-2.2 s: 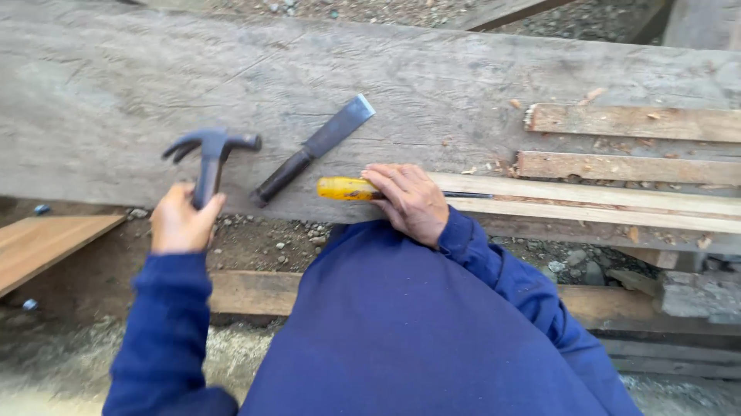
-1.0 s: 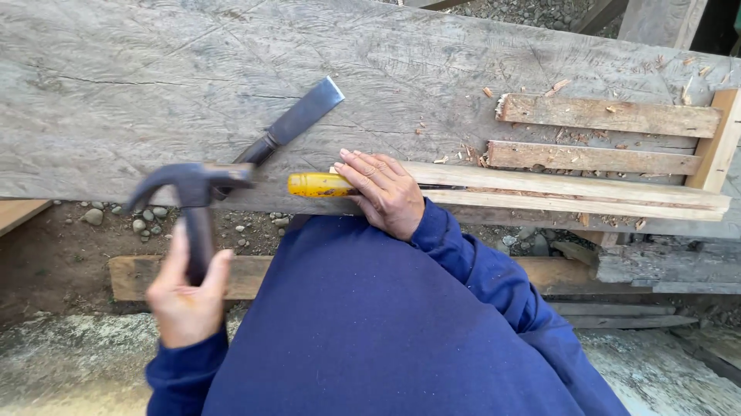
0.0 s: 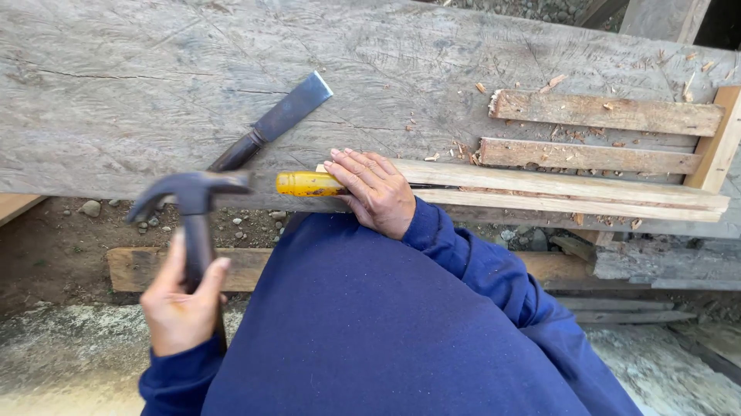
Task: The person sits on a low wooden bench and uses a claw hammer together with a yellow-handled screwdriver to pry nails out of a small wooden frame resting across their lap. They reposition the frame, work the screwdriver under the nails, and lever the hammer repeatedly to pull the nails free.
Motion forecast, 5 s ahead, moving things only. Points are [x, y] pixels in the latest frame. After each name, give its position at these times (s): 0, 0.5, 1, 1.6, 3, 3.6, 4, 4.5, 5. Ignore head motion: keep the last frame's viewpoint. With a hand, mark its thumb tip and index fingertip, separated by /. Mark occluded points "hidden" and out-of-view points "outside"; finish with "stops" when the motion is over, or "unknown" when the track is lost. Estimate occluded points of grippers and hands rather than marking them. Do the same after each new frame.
claw hammer: [197, 231] [178, 230] [211, 224] [183, 238] [263, 239] [215, 236] [230, 237] [263, 241] [248, 248]
yellow-handled screwdriver: [338, 184] [336, 183] [338, 184] [341, 184] [340, 186] [340, 188] [340, 189] [340, 192] [344, 199]
left hand: [226, 262]/[187, 224] [226, 261]/[179, 219] [235, 261]/[195, 227] [225, 264]/[184, 227] [262, 261]/[255, 218] [226, 257]/[230, 223] [237, 261]/[231, 224] [256, 269]/[247, 232] [255, 275]/[239, 234]
right hand: [340, 197]/[327, 161] [343, 198]/[327, 163] [341, 197]/[328, 164] [344, 198]/[330, 163] [346, 199]/[331, 165] [346, 201]/[331, 167] [346, 201]/[332, 166] [347, 204]/[330, 172] [349, 209]/[338, 179]

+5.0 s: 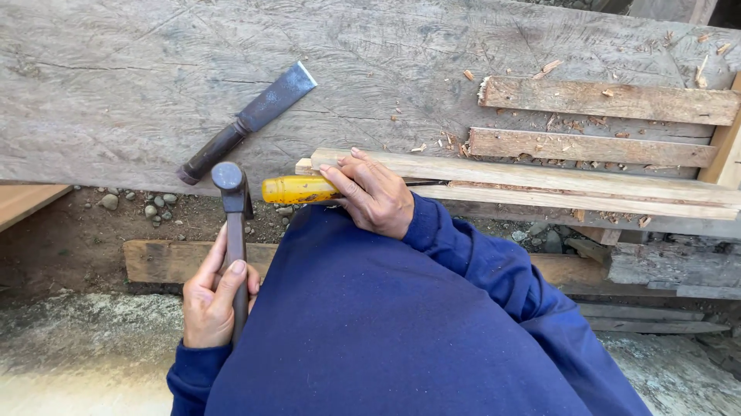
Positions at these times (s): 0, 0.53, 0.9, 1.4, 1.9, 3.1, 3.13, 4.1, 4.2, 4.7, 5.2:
claw hammer: [235, 237] [225, 235] [232, 240] [246, 233] [228, 247] [215, 249] [215, 249] [258, 243] [234, 248] [211, 244] [224, 244]
yellow-handled screwdriver: [330, 188] [411, 199] [548, 211] [547, 208] [327, 193] [326, 188] [326, 188] [332, 187] [331, 187] [335, 187] [351, 189]
left hand: [240, 264]/[228, 222] [232, 262]/[219, 224] [240, 263]/[228, 225] [253, 255]/[244, 219] [237, 277]/[226, 240] [219, 271]/[207, 234] [220, 271]/[207, 233] [239, 268]/[240, 230] [233, 270]/[233, 229] [214, 264]/[215, 222] [225, 267]/[227, 227]
right hand: [336, 200]/[323, 167] [413, 202]/[414, 165] [511, 217]/[545, 175] [512, 211]/[548, 167] [335, 213]/[313, 170] [336, 203]/[316, 165] [335, 203]/[315, 166] [341, 200]/[318, 165] [343, 201]/[319, 166] [346, 202]/[326, 168] [362, 203]/[346, 168]

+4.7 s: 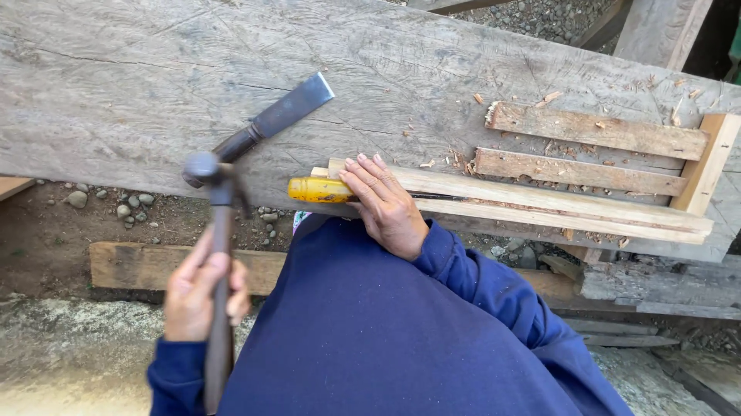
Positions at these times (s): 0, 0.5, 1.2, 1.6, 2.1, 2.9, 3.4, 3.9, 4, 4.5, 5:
claw hammer: [221, 243] [234, 242] [233, 245] [218, 258] [216, 253] [230, 245] [231, 246] [260, 251] [239, 247] [207, 248] [188, 239]
yellow-handled screwdriver: [350, 192] [367, 195] [632, 232] [421, 242] [362, 229] [363, 207] [353, 204] [349, 197] [346, 195] [351, 197] [354, 199]
left hand: [225, 263]/[225, 220] [235, 267]/[236, 226] [234, 266]/[233, 227] [218, 280]/[221, 245] [212, 277]/[224, 246] [225, 267]/[236, 238] [226, 267]/[233, 232] [248, 281]/[246, 239] [240, 282]/[237, 237] [223, 278]/[219, 233] [209, 268]/[204, 223]
right hand: [358, 206]/[344, 172] [375, 209]/[366, 174] [618, 239]/[659, 190] [427, 241]/[423, 203] [370, 238]/[358, 198] [368, 220]/[355, 183] [360, 218]/[345, 182] [353, 211]/[340, 176] [356, 206]/[340, 173] [358, 209]/[345, 175] [362, 208]/[350, 176]

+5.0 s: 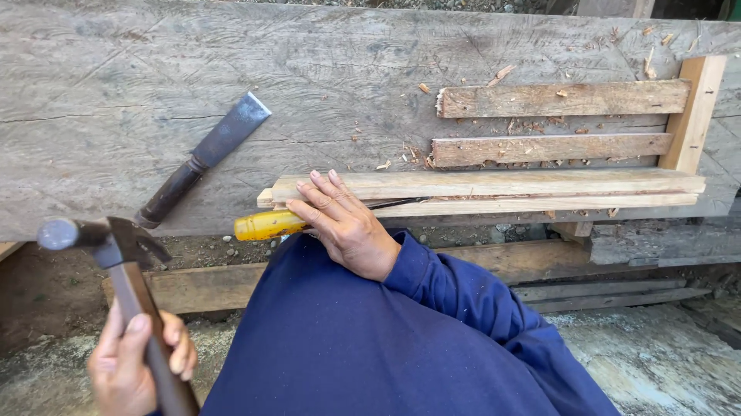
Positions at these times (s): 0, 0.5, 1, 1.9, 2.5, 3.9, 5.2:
claw hammer: [133, 295] [224, 284] [158, 281] [209, 264] [221, 253] [225, 250] [227, 246]
yellow-handled screwdriver: [303, 221] [307, 215] [324, 249] [639, 239] [504, 218] [426, 229] [282, 212]
left hand: [157, 320]/[151, 273] [212, 319]/[195, 271] [174, 301]/[149, 260] [223, 274]/[202, 244] [235, 262]/[209, 236] [236, 260]/[211, 229] [236, 259]/[217, 227]
right hand: [316, 228]/[292, 200] [316, 224]/[295, 197] [339, 260]/[311, 227] [613, 251]/[615, 210] [471, 238]/[464, 195] [390, 253]/[386, 206] [280, 226]/[257, 186]

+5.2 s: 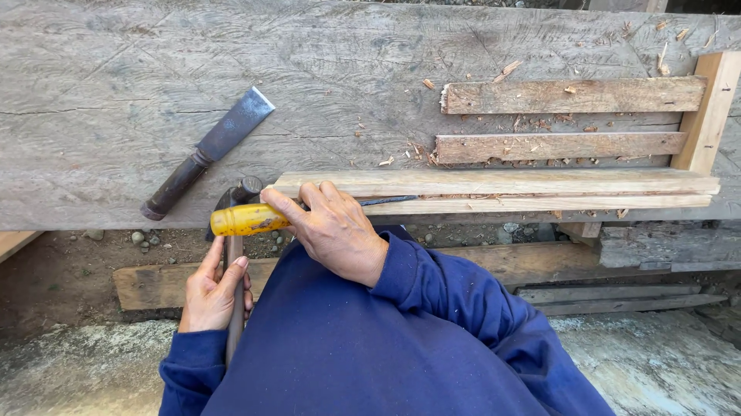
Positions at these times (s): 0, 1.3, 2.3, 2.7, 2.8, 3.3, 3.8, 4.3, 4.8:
claw hammer: [235, 248] [187, 275] [175, 285] [165, 286] [148, 284] [215, 280] [182, 283] [196, 292] [211, 291]
yellow-handled screwdriver: [287, 215] [288, 211] [294, 211] [295, 211] [294, 212] [293, 215] [295, 213] [296, 224] [292, 239]
left hand: [244, 261]/[224, 230] [191, 308]/[176, 261] [188, 315]/[173, 268] [180, 312]/[165, 265] [171, 307]/[149, 262] [205, 307]/[193, 259] [186, 311]/[176, 263] [199, 318]/[189, 273] [217, 319]/[204, 273]
right hand: [286, 228]/[262, 190] [294, 226]/[277, 192] [298, 224]/[282, 193] [300, 225]/[283, 194] [298, 223]/[282, 193] [298, 224]/[279, 194] [301, 222]/[281, 195] [307, 230]/[283, 205] [308, 246]/[278, 218]

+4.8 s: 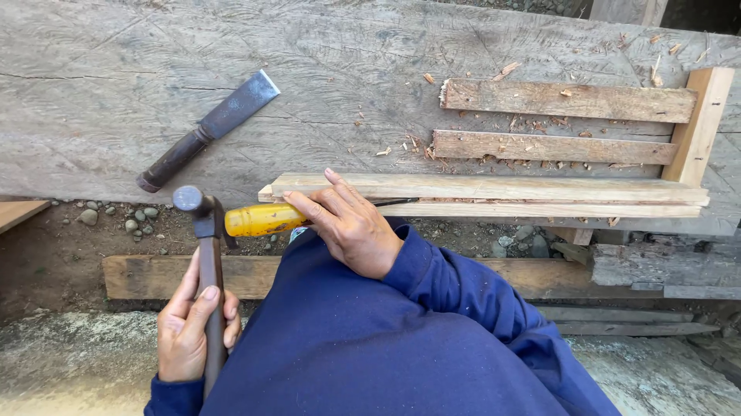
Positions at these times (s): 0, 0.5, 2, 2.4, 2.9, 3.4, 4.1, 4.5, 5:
claw hammer: [210, 263] [203, 283] [140, 292] [136, 293] [176, 312] [237, 281] [254, 262] stops
yellow-handled screwdriver: [299, 215] [307, 231] [299, 210] [299, 210] [290, 194] [290, 195] [392, 214] [581, 204] [562, 226]
left hand: [214, 291]/[204, 246] [210, 317]/[192, 267] [156, 299]/[144, 251] [149, 306]/[138, 255] [175, 335]/[169, 286] [237, 310]/[232, 270] [253, 285]/[249, 246] [253, 282]/[251, 245] [257, 287]/[252, 254]
right hand: [313, 225]/[288, 192] [326, 238]/[296, 205] [307, 218]/[279, 190] [305, 218]/[280, 191] [301, 204]/[275, 174] [301, 205]/[274, 177] [393, 221]/[397, 182] [556, 205]/[590, 173] [520, 231]/[560, 189]

